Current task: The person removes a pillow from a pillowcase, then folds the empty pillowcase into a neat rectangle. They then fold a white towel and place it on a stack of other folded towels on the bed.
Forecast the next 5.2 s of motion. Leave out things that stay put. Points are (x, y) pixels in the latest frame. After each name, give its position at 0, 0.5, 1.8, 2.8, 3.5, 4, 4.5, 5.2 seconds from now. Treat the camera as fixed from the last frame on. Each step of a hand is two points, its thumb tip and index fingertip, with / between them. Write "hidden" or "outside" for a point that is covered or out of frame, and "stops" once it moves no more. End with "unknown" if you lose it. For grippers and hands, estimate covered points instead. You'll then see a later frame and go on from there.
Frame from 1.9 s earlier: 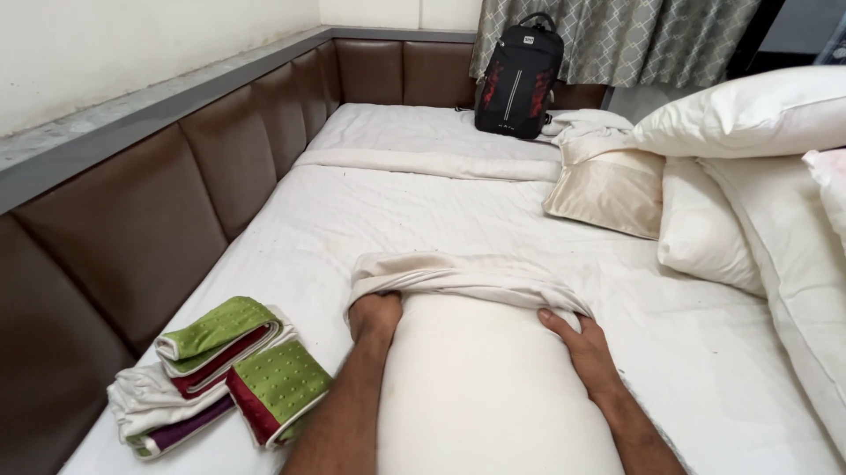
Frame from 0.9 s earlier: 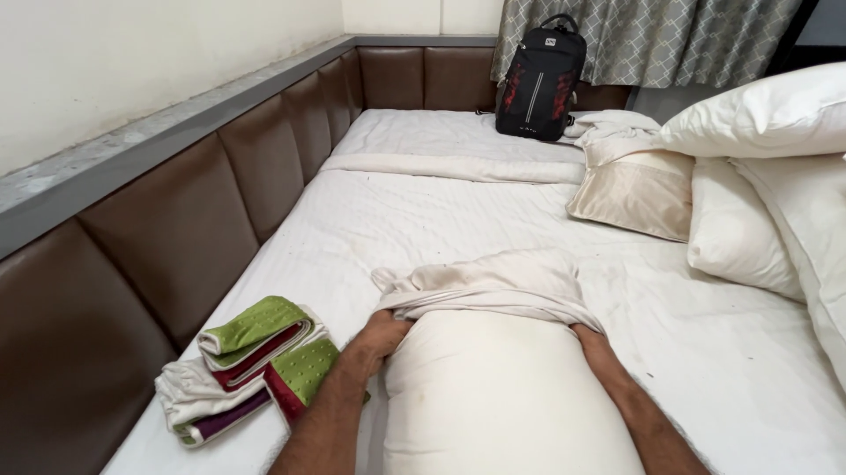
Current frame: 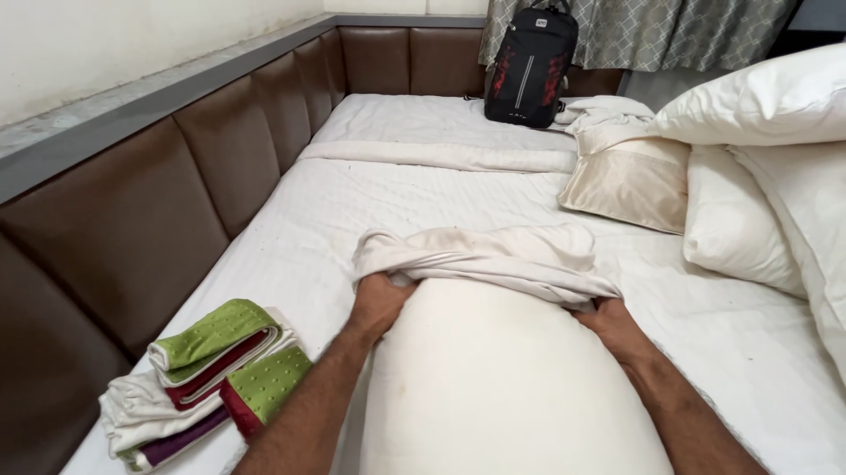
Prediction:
white pillow: (502, 372) (488, 349) (474, 371) (551, 433) (513, 361) (499, 349) (497, 353) (500, 339)
off-white pillowcase: (486, 261) (477, 228) (417, 248) (417, 248) (482, 248) (499, 264) (497, 263) (486, 252)
left hand: (426, 278)/(407, 251) (382, 232)/(384, 236) (387, 332)/(324, 340) (426, 396)/(395, 392) (401, 281)/(364, 261) (413, 302)/(398, 286) (404, 297)/(397, 285) (400, 283)/(405, 300)
right hand: (565, 309)/(570, 272) (566, 261)/(554, 268) (598, 360)/(581, 371) (635, 362)/(649, 355) (584, 299)/(582, 274) (594, 314)/(610, 308) (590, 303)/(606, 298) (587, 279)/(595, 273)

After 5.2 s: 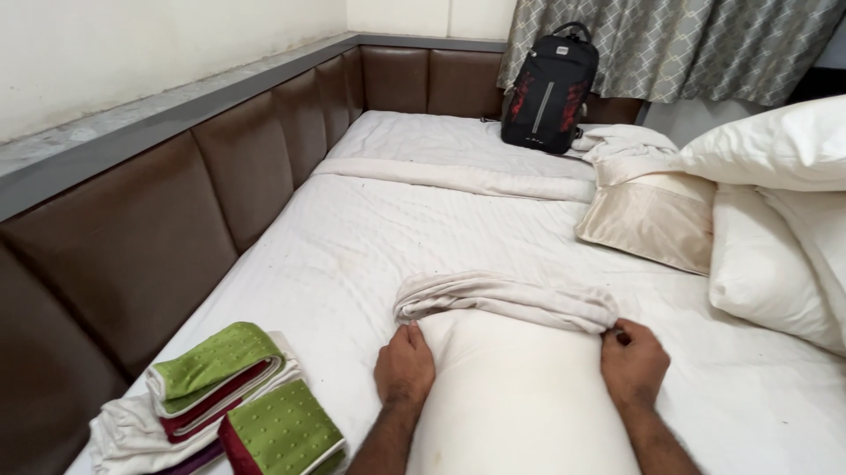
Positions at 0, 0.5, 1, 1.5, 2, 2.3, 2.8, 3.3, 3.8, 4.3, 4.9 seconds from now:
white pillow: (518, 393) (523, 367) (516, 365) (503, 363) (503, 363) (520, 380) (541, 363) (565, 343) (584, 219) (546, 159) (546, 159)
off-white pillowcase: (506, 297) (498, 287) (511, 287) (490, 226) (437, 263) (400, 258) stops
cushion in beige satin cover: (652, 216) (652, 216) (652, 216) (652, 216) (652, 216) (652, 216) (652, 216) (652, 216) (652, 216) (652, 216) (641, 201)
left hand: (414, 323)/(418, 339) (411, 331)/(419, 343) (419, 306)/(412, 299) (373, 240)/(352, 229) (372, 312)/(327, 311) (424, 358)/(395, 354) unknown
right hand: (610, 329)/(618, 323) (592, 281)/(596, 274) (589, 305)/(610, 309) (579, 206)/(585, 197) (544, 288)/(549, 277) (585, 337)/(588, 324) unknown

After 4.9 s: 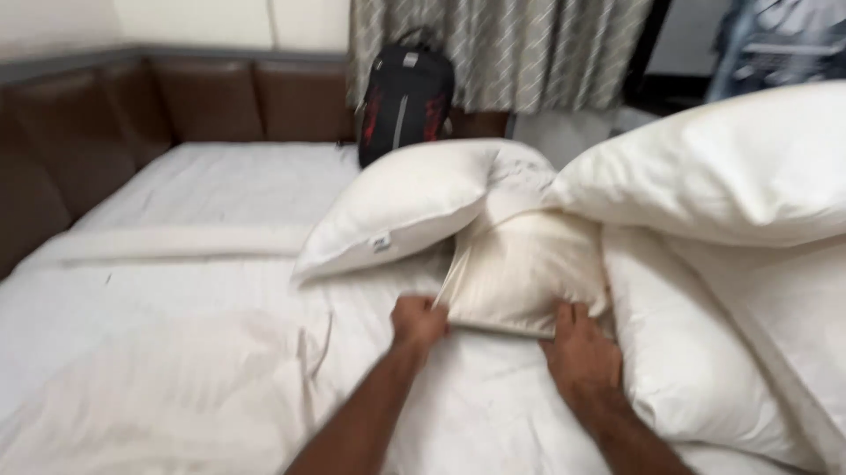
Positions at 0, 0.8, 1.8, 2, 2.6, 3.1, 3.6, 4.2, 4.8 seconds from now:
cushion in beige satin cover: (526, 264) (471, 352) outside outside outside outside outside outside outside
left hand: (445, 309)/(445, 311) (330, 422)/(318, 422) outside outside outside outside unknown
right hand: (544, 352)/(562, 312) (513, 437)/(520, 422) outside outside outside outside outside outside outside

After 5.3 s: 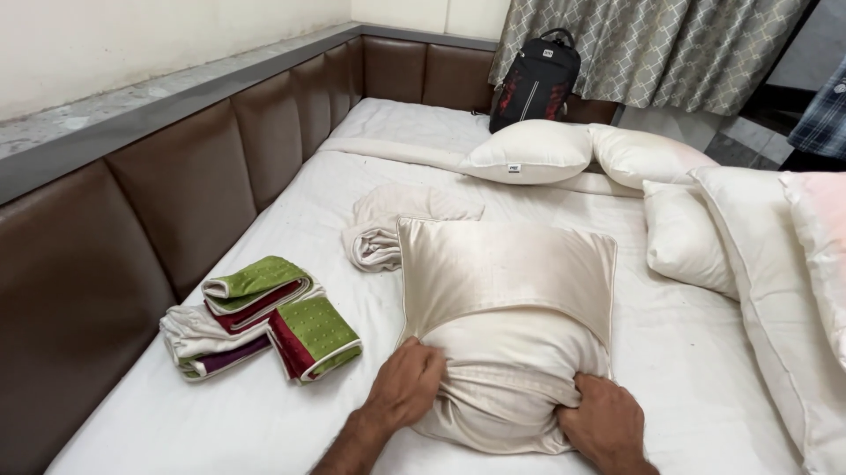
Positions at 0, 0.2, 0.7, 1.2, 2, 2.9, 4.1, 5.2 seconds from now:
off-white pillowcase: (390, 222) (390, 222) (390, 222) (390, 222) (390, 222) (412, 232) (433, 247) (522, 211)
cushion in beige satin cover: (508, 332) (501, 329) (508, 327) (511, 337) (659, 259) (702, 260) stops
left hand: (442, 366)/(438, 377) (445, 353)/(432, 359) (434, 395)/(434, 356) (446, 341)/(446, 333) (559, 262)/(552, 250) (490, 277)/(488, 277) (370, 248)/(353, 240) (394, 186)/(386, 184)
right hand: (565, 412)/(579, 399) (565, 418)/(577, 384) (557, 426)/(574, 407) (593, 397)/(600, 379) (731, 277)/(756, 249) (664, 262)/(676, 251) (534, 257)/(537, 250) (673, 160)/(654, 174)

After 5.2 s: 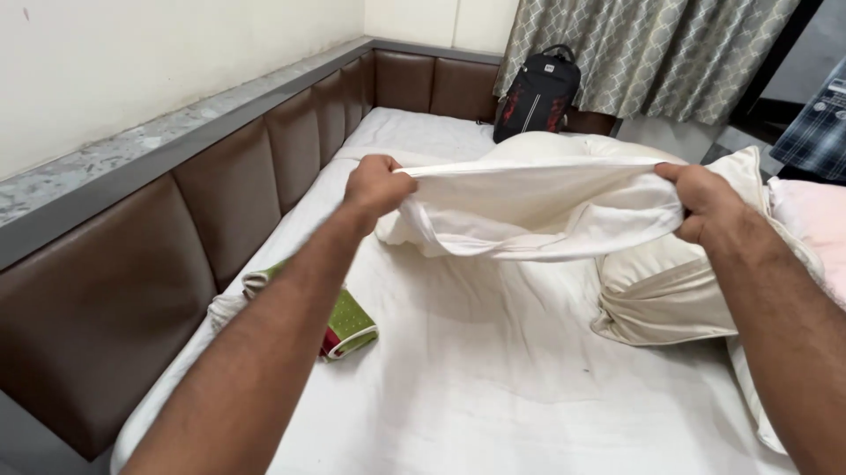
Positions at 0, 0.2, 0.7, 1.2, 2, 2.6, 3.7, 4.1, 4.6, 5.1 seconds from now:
off-white pillowcase: (529, 208) (541, 206) (503, 234) (495, 234) (514, 216) (515, 306) (449, 232) stops
folded green and maroon cloth: (348, 325) (348, 325) (348, 325) (348, 325) (348, 325) (348, 325) (314, 238) (276, 257) (277, 252) (287, 212)
stack of folded green, white and purple cloths: (245, 293) (245, 293) (245, 293) (245, 293) (245, 293) (245, 293) (245, 293) (245, 293) (294, 299) (292, 251)
left hand: (420, 186)/(413, 184) (414, 186)/(404, 171) (395, 173)/(395, 179) (413, 159)/(410, 162) (410, 235)/(404, 224) (406, 366)/(404, 354) (303, 236)/(292, 245) (268, 264)/(252, 276) (260, 264)/(218, 305) (278, 230)/(237, 238)
right hand: (662, 166)/(645, 178) (702, 150)/(690, 154) (653, 178)/(644, 181) (609, 149)/(596, 148) (626, 268)/(631, 269) (658, 412)/(653, 401) (338, 235)/(345, 244) (299, 263)/(317, 276) (302, 258)/(318, 281) (312, 216)/(341, 218)

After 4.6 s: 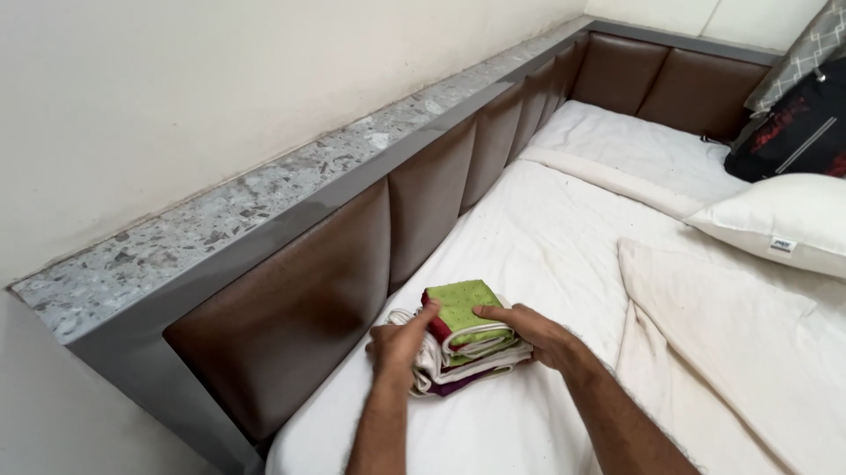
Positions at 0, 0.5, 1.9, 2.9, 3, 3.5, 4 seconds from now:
off-white pillowcase: (740, 363) (740, 363) outside outside outside outside outside
folded green and maroon cloth: (465, 307) (484, 258) (492, 229) stops
stack of folded green, white and purple cloths: (460, 354) (467, 287) (489, 271) stops
left hand: (437, 306)/(379, 328) (460, 265)/(412, 257) outside/(653, 427) outside outside outside (629, 432)/(618, 418)
right hand: (481, 309)/(487, 334) (497, 254)/(522, 257) outside outside outside outside outside

